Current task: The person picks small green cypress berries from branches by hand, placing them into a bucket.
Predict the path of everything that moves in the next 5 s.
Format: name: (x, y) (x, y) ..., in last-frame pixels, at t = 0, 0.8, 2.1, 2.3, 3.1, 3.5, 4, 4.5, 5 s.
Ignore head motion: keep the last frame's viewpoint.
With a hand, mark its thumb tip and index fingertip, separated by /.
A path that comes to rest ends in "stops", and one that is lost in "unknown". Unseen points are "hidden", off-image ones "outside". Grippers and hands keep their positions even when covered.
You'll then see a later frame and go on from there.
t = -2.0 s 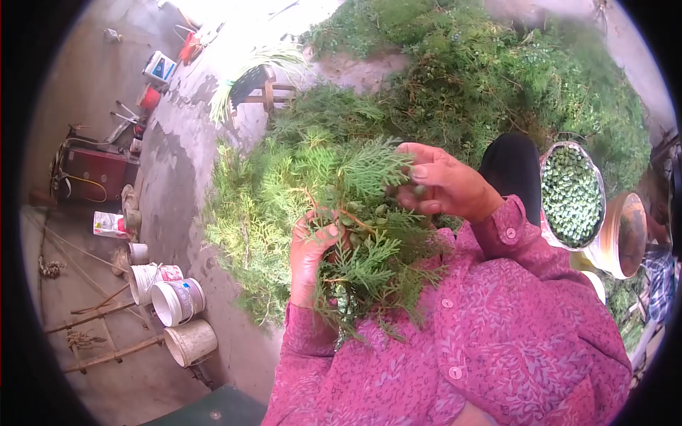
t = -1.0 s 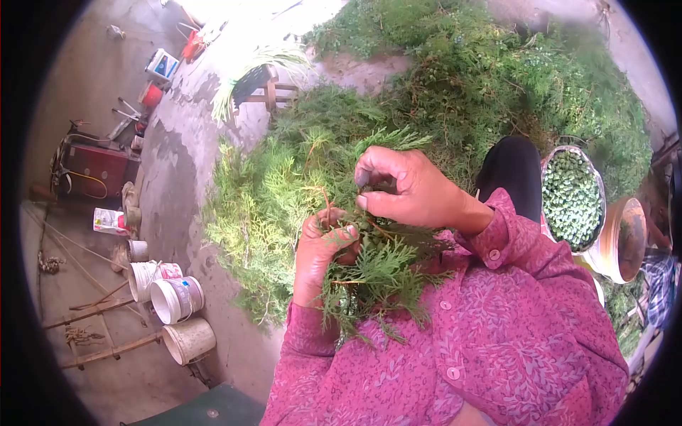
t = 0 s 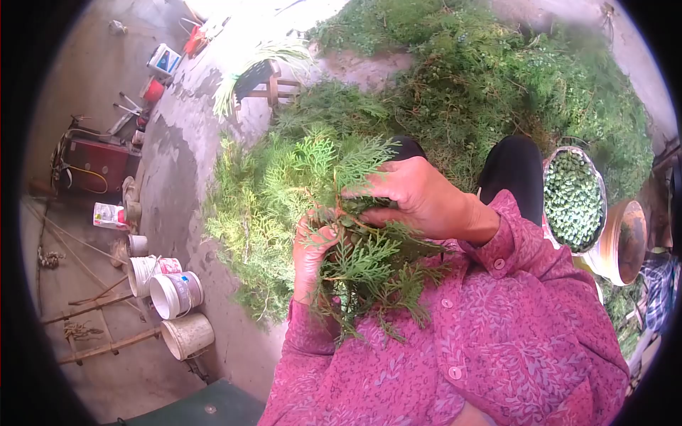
large leafy cypress branch: (350, 222) (349, 223) (342, 229) (343, 229) (351, 221) (350, 210) (351, 198) (335, 191) (338, 196)
left hand: (336, 227)/(325, 206) (327, 230)/(314, 212) (324, 238)/(324, 216) (328, 238)/(331, 219) (350, 191)/(349, 172) (321, 213)/(315, 199) (334, 213)/(308, 198) (314, 200)/(323, 196) (324, 204)/(326, 190)
right hand: (367, 217)/(358, 197) (393, 190)/(380, 186) (352, 216)/(341, 209) (356, 221)/(348, 207) (601, 200)/(603, 196) (599, 143)/(597, 139) (437, 187)/(422, 161) (389, 256)/(378, 235) (377, 232)/(374, 224)

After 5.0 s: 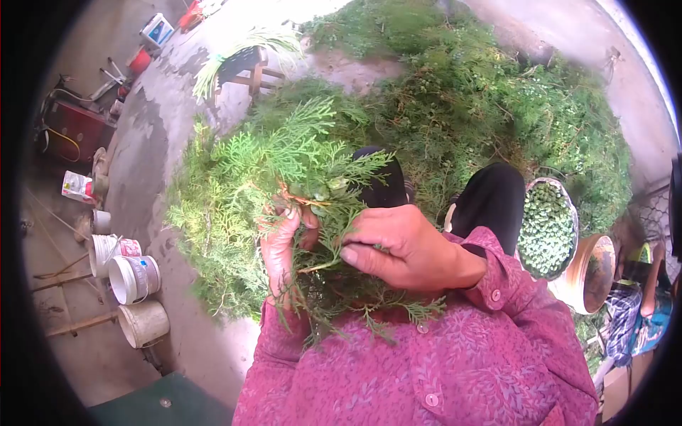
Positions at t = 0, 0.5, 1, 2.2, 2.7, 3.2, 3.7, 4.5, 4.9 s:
large leafy cypress branch: (311, 208) (323, 212) (327, 220) (332, 228) (337, 222) (345, 233) (318, 217) (324, 214) (326, 215)
left hand: (295, 212)/(298, 196) (306, 221)/(292, 198) (307, 227)/(294, 203) (315, 227)/(311, 206) (320, 226)/(307, 203) (333, 233)/(325, 212) (304, 217)/(300, 212) (305, 221)/(295, 204) (308, 224)/(298, 206)
right hand: (352, 255)/(349, 244) (359, 214)/(360, 183) (357, 227)/(354, 193) (356, 222)/(347, 218) (364, 215)/(350, 188) (354, 242)/(350, 214) (360, 240)/(356, 234) (330, 216)/(321, 199) (348, 227)/(342, 233)

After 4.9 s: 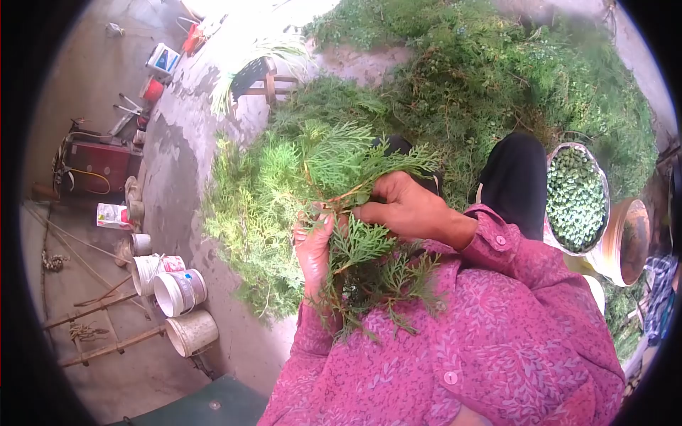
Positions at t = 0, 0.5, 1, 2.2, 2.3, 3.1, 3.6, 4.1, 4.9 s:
large leafy cypress branch: (341, 208) (340, 210) hidden hidden hidden hidden hidden hidden (329, 173)
handful of green cypress berries: hidden hidden (433, 209) (438, 189) (440, 190) hidden hidden hidden hidden
right hand: (361, 216)/(357, 222) (356, 206)/(350, 217) (421, 193)/(412, 195) (435, 174)/(430, 179) (437, 175)/(433, 179) (389, 204)/(384, 208) (300, 224)/(299, 217) (300, 224)/(302, 226) (318, 197)/(304, 185)

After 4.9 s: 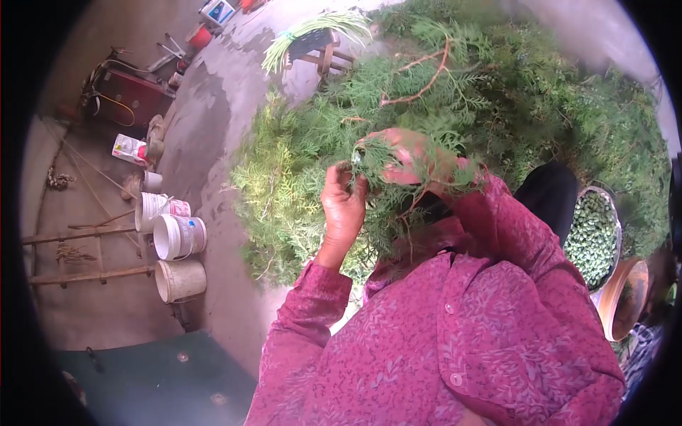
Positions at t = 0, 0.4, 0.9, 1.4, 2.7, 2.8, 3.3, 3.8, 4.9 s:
large leafy cypress branch: (394, 144) (396, 147) (387, 147) (401, 150) (281, 145) (270, 144) (204, 184) (275, 174) (298, 189)
handful of green cypress berries: hidden hidden hidden hidden (451, 179) (457, 178) (462, 182) (579, 194) hidden
left hand: (365, 177)/(354, 163) (363, 174)/(363, 174) (380, 190)/(380, 181) (367, 175)/(372, 173) (230, 217)/(239, 206) (217, 203)/(227, 199) (163, 207)/(152, 195) (221, 172)/(218, 171) (364, 176)/(364, 158)
right hand: (381, 162)/(367, 148) (414, 107)/(405, 106) (382, 155)/(389, 143) (386, 131)/(387, 131) (453, 182)/(447, 188) (460, 179)/(454, 186) (467, 181)/(461, 185) (583, 180)/(578, 176) (632, 225)/(626, 224)

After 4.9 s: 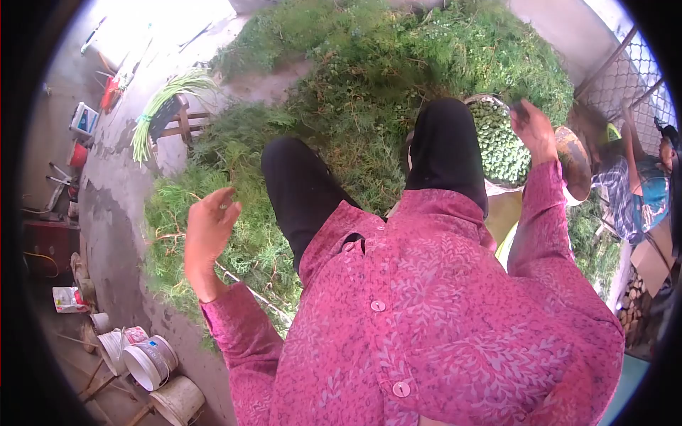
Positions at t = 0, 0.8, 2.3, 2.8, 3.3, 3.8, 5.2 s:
small cypress sprig with thin brown stem: hidden hidden (274, 87) (259, 93) (260, 98) (260, 101) (265, 95)
left hand: (237, 207)/(231, 192) (308, 63)/(305, 63) (275, 72)/(274, 78) (254, 87)/(252, 89) (254, 92)/(250, 92) (257, 97)/(250, 95) (259, 92)/(254, 87)
right hand: (523, 100)/(516, 103) (378, 140)/(385, 147) (286, 123)/(282, 127) (330, 187)/(327, 188) (333, 188)/(329, 187) (336, 174)/(338, 178) (345, 165)/(343, 166)

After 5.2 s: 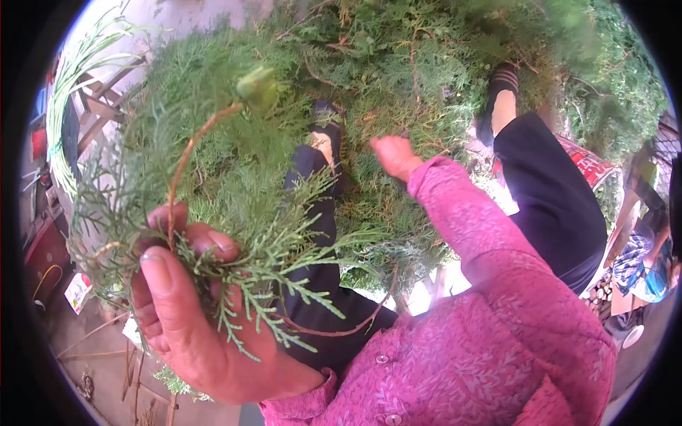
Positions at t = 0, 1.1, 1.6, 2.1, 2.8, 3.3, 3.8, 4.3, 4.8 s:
small cypress sprig with thin brown stem: (208, 256) (244, 223) (280, 230) (392, 297) (290, 260) (329, 247) (363, 286) (334, 332) (322, 329)
handful of green cypress berries: hidden hidden (397, 168) (478, 280) (525, 266) (430, 306) (460, 311) (469, 320) (432, 323)
left hand: (185, 265)/(150, 212) (178, 224)/(191, 188) (215, 237)/(221, 200) (470, 356)/(466, 273) (370, 304)/(329, 240) (393, 297)/(377, 239) (415, 325)/(418, 297) (407, 360)/(406, 323) (400, 380)/(405, 359)
right hand: (383, 151)/(380, 149) (438, 130)/(444, 125) (400, 147)/(397, 148) (462, 307)/(442, 295) (607, 259)/(555, 200) (527, 295)/(421, 265) (463, 302)/(443, 275) (497, 324)/(469, 298) (451, 345)/(437, 288)

